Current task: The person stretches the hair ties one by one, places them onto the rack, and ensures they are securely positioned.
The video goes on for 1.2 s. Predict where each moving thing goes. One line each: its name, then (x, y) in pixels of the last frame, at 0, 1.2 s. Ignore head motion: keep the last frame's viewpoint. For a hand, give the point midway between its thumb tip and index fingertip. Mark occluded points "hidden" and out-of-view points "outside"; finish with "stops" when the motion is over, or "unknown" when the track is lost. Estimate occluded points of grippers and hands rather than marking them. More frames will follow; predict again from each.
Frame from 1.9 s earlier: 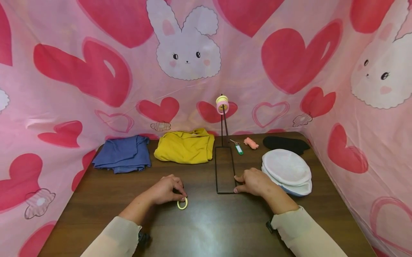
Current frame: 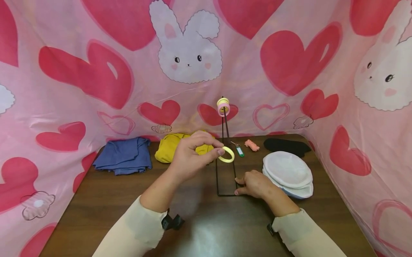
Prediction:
yellow hair tie: (226, 154) (222, 115)
left hand: (222, 150) (219, 112)

